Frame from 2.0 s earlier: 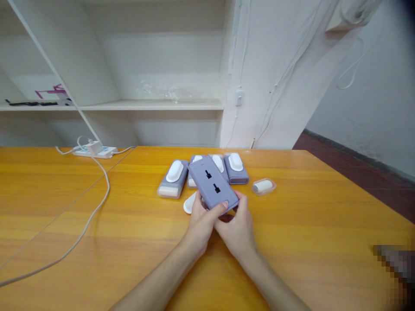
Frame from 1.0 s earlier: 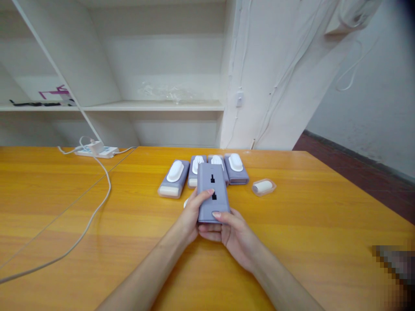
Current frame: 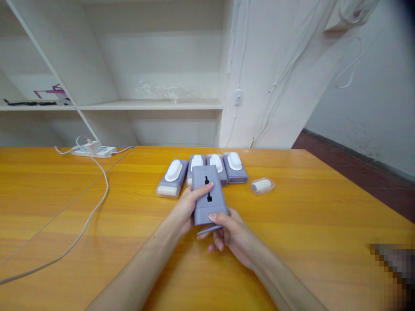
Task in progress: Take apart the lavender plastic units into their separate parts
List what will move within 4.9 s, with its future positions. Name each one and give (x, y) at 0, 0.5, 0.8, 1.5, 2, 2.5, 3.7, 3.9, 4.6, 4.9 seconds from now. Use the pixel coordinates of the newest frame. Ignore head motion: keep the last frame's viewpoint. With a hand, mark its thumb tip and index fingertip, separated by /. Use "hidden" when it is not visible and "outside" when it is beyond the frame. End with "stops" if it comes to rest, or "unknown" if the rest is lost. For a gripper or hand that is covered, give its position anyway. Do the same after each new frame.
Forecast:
lavender plastic case body: (207, 187) (203, 186) (203, 185) (196, 184) (180, 175) (174, 169) (214, 210) (199, 197) (153, 213) (171, 216)
lavender end cap: (211, 215) (211, 217) (211, 215) (213, 225) (205, 225) (217, 224) (247, 191) (249, 190) (243, 193) (239, 196)
spring with lavender plate: hidden hidden hidden hidden hidden hidden (251, 155) (265, 157) (254, 156) (237, 156)
white oval brush: (187, 203) (187, 203) (187, 203) (187, 203) (187, 203) (187, 203) (187, 203) (187, 203) (187, 203) (203, 201)
left hand: (212, 184)/(213, 184) (209, 183)/(209, 183) (209, 182)/(209, 184) (195, 173)/(195, 172) (186, 169)/(187, 165) (181, 165)/(179, 160) (224, 211)/(212, 189) (202, 187)/(199, 180) (164, 200)/(164, 192) (183, 202)/(180, 205)
right hand: (208, 214)/(207, 211) (210, 212)/(206, 209) (208, 209)/(206, 208) (208, 224)/(208, 216) (201, 226)/(203, 218) (214, 231)/(212, 211) (244, 193)/(249, 184) (246, 192)/(251, 184) (240, 196)/(244, 185) (236, 198)/(240, 186)

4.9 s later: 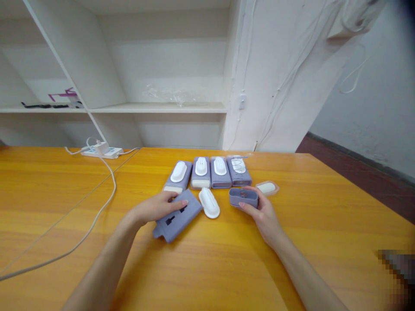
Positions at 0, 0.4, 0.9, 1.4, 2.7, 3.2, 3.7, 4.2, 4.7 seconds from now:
lavender plastic case body: (178, 216) (189, 216) (186, 215) (186, 215) (186, 215) (186, 215) (186, 215) (186, 215) (194, 209)
lavender end cap: (244, 199) (240, 200) (230, 208) (236, 203) hidden (248, 200) stops
spring with lavender plate: (241, 159) (230, 163) (232, 169) (187, 150) (234, 203) (225, 209) (235, 208) stops
left hand: (189, 203)/(185, 207) (197, 202)/(194, 197) (231, 197)/(232, 192) (204, 174)/(202, 171) (226, 210)/(226, 203) (224, 200)/(226, 218) (228, 211)/(231, 210) (212, 194)/(210, 185) (197, 227)/(193, 197)
right hand: (240, 201)/(244, 189) (235, 203)/(243, 193) (225, 213)/(228, 199) (230, 205)/(238, 194) (234, 202)/(227, 193) (230, 218)/(226, 204) (236, 206)/(239, 193) (231, 210)/(226, 197) (235, 211)/(232, 196)

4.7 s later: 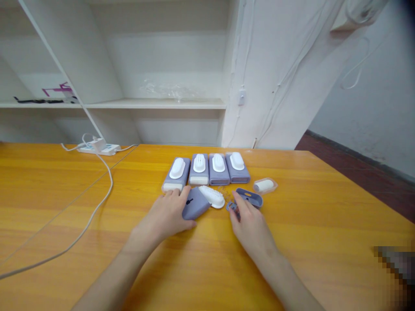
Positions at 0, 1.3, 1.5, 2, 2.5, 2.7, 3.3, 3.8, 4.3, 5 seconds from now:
lavender plastic case body: (191, 206) (203, 219) (203, 219) (199, 211) (213, 206) (213, 207) (213, 206) (220, 204) (235, 207) (232, 205)
lavender end cap: (250, 199) (248, 199) (247, 199) (244, 199) (254, 193) (255, 194) (256, 194) (258, 195) (258, 199) (269, 194)
spring with lavender plate: (233, 206) (238, 211) (238, 211) (234, 205) (242, 202) (242, 201) (242, 201) (245, 201) hidden hidden
white oval brush: (212, 197) (215, 195) (215, 195) (215, 193) (223, 190) (224, 189) (225, 189) (228, 188) stops
left hand: (194, 223)/(191, 193) (204, 243)/(212, 199) (204, 242)/(213, 200) (199, 228)/(209, 196) (212, 219)/(222, 198) (216, 222)/(222, 197) (215, 222)/(211, 188) (210, 214)/(209, 191) (220, 217)/(217, 206) (186, 184)/(168, 172)
right hand: (233, 207)/(231, 193) (254, 192)/(254, 184) (242, 197)/(244, 188) (238, 204)/(236, 193) (253, 199)/(248, 189) (253, 199)/(249, 188) (251, 196)/(249, 190) (253, 193)/(252, 187) (252, 192)/(250, 187) (232, 199)/(229, 193)

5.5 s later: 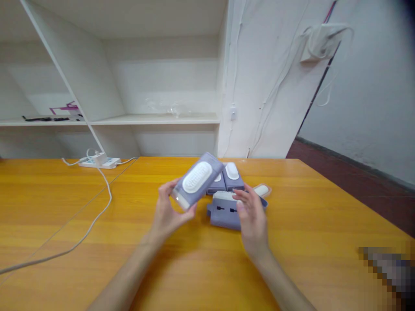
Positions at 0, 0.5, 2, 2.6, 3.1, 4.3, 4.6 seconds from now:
lavender plastic case: (198, 181) (234, 205) (246, 202) (239, 206) (236, 209) stops
white oval brush: (197, 177) (233, 202) (249, 197) (241, 200) (237, 202) stops
clear plastic cover: (181, 200) (208, 219) (199, 218) hidden hidden hidden hidden
white roller: (182, 200) (209, 219) (224, 211) (219, 220) (219, 228) (214, 224) (213, 226)
left hand: (193, 205)/(178, 185) (222, 213)/(210, 200) (194, 204)/(193, 204) (223, 234)/(216, 197) (231, 249)/(219, 199) (226, 233)/(208, 216) (227, 236)/(208, 221)
right hand: (240, 202)/(243, 186) (256, 196)/(256, 194) (266, 192)/(266, 192) (260, 192)/(260, 191) (253, 193)/(251, 193) (256, 194)/(257, 194) (256, 195)/(257, 195)

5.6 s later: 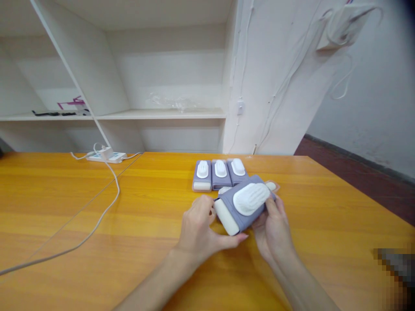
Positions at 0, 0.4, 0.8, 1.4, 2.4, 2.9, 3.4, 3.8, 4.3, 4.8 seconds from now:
lavender plastic case: (246, 204) (250, 201) (248, 202) (239, 205) (244, 202) (255, 198) (251, 199) (248, 200) (243, 207) (243, 221)
white oval brush: (251, 198) (251, 197) (252, 197) (241, 197) (249, 194) (258, 191) (253, 192) (250, 194) (238, 203) (231, 208)
white roller: (226, 217) (222, 212) (224, 215) (221, 220) (223, 209) (200, 206) (203, 209) (203, 211) (196, 205) (196, 205)
left hand: (240, 234)/(217, 215) (230, 208)/(224, 215) (232, 210)/(226, 216) (229, 235)/(219, 195) (223, 224)/(221, 200) (205, 205)/(197, 187) (207, 213)/(205, 193) (210, 210)/(206, 196) (240, 222)/(229, 193) (240, 214)/(230, 185)
right hand: (266, 191)/(266, 190) (271, 191)/(272, 189) (268, 189)/(267, 190) (254, 191)/(254, 193) (263, 191)/(263, 193) (277, 189)/(276, 192) (271, 190)/(272, 192) (269, 191)/(271, 190) (258, 191)/(255, 189) (248, 187)/(231, 184)

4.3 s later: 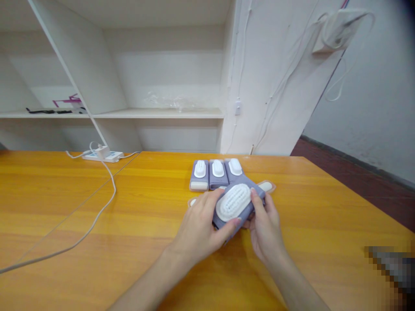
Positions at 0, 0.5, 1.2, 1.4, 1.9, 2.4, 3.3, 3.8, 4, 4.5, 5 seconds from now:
lavender plastic case: (239, 206) (238, 219) (236, 222) (237, 222) (235, 223) (234, 229) (244, 219) (242, 217) (245, 216) (234, 203) (207, 205)
white oval brush: (233, 202) (226, 206) (221, 208) (223, 208) (220, 212) (217, 217) (182, 188) (177, 204) (177, 204) (176, 204) hidden
left hand: (235, 221)/(225, 192) (236, 212)/(226, 184) (225, 204)/(218, 188) (225, 206)/(215, 188) (228, 204)/(219, 191) (227, 211)/(221, 202) (186, 196)/(180, 189) (184, 194)/(173, 187) (202, 197)/(195, 185) (225, 209)/(210, 193) (186, 179)/(186, 179)
right hand: (253, 190)/(251, 188) (244, 186)/(227, 183) (244, 189)/(237, 180) (245, 190)/(239, 181) (238, 191)/(239, 181) (234, 193)/(235, 181) (250, 189)/(246, 183) (258, 188)/(238, 188) (260, 188)/(236, 189) (258, 194)/(260, 190) (215, 222)/(213, 206)

